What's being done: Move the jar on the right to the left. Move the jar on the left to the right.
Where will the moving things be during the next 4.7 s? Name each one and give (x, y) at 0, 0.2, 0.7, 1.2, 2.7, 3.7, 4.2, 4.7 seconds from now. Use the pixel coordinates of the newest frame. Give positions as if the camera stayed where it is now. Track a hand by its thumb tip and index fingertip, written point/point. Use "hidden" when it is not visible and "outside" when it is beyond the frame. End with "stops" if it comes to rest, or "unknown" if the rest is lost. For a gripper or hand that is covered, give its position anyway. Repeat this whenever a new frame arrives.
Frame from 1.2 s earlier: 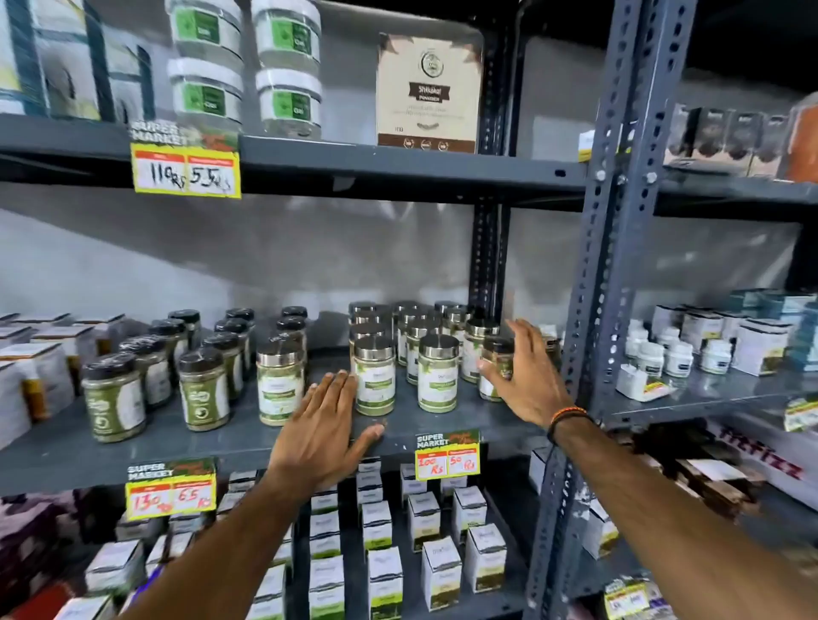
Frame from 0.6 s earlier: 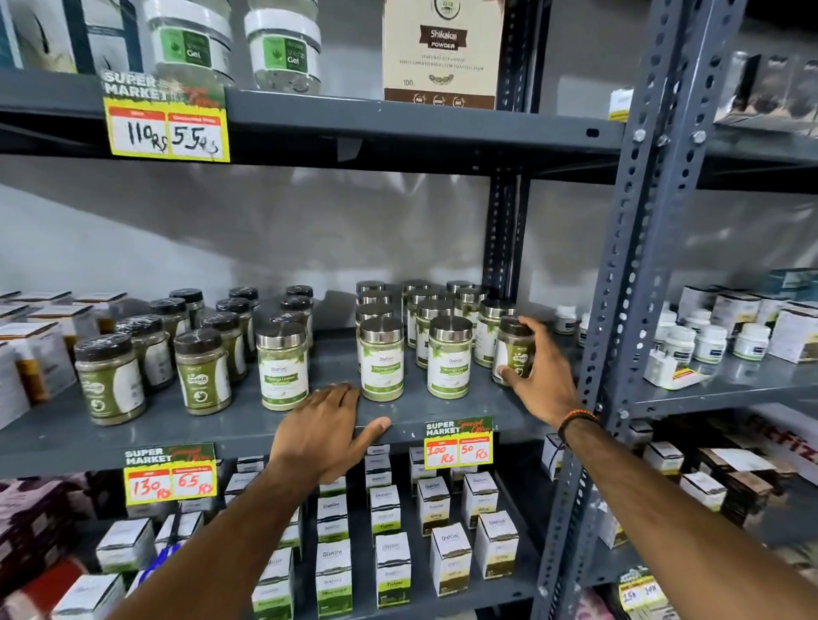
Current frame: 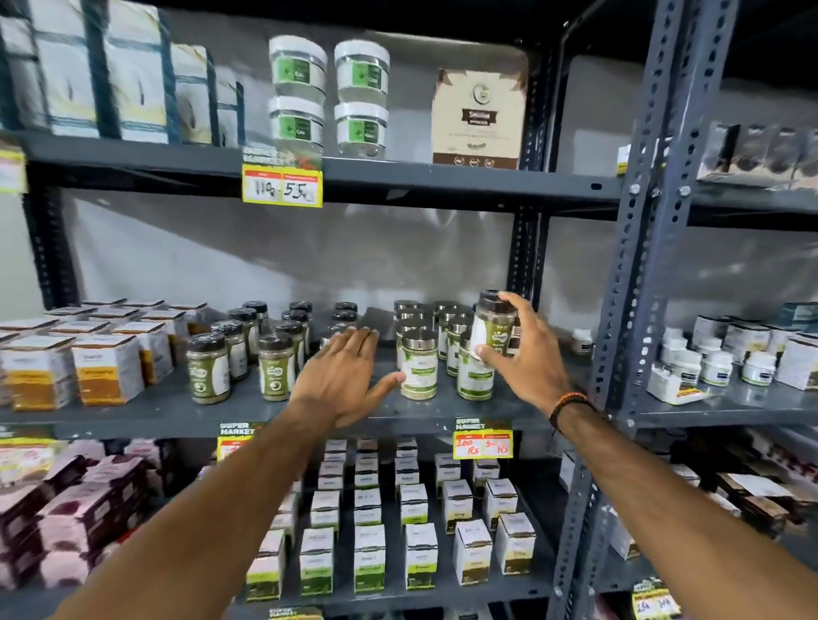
olive-label jar with dark lid: (492, 326) (422, 328) (295, 367) (286, 378) stops
white and green label jar with silver lid: (336, 363) (336, 363) (336, 363) (336, 363) (358, 340) (531, 366) (525, 368) (535, 364)
left hand: (403, 370)/(370, 329) (337, 352)/(307, 313) (177, 382)/(145, 348) (184, 417)/(165, 395) (198, 361)/(173, 324) (410, 408)/(381, 384) stops
right hand: (477, 350)/(502, 292) (408, 348)/(432, 288) (283, 386)/(300, 326) (270, 398)/(296, 335) (343, 355)/(366, 302) (520, 380)/(536, 333) (504, 395)/(553, 354) (518, 391)/(542, 385)

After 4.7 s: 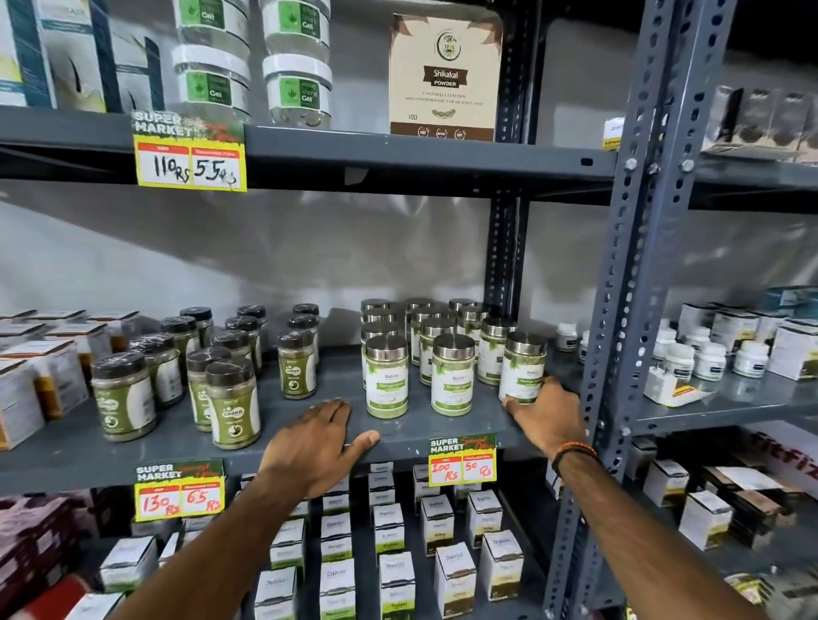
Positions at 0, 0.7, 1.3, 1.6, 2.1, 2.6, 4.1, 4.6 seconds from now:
olive-label jar with dark lid: (233, 403) (233, 403) (233, 403) (233, 403) (235, 402) (272, 396) (293, 384) (292, 383)
left hand: (375, 432)/(348, 401) (375, 431)/(346, 402) (330, 375)/(302, 314) (140, 374)/(118, 317) (73, 453)/(61, 410) (93, 458)/(83, 424) stops
right hand: (504, 402)/(530, 392) (503, 404)/(523, 394) (397, 361)/(430, 319) (246, 380)/(280, 321) (206, 414)/(240, 355) (250, 420)/(272, 351) (262, 421)/(292, 408) (259, 424)/(291, 412)

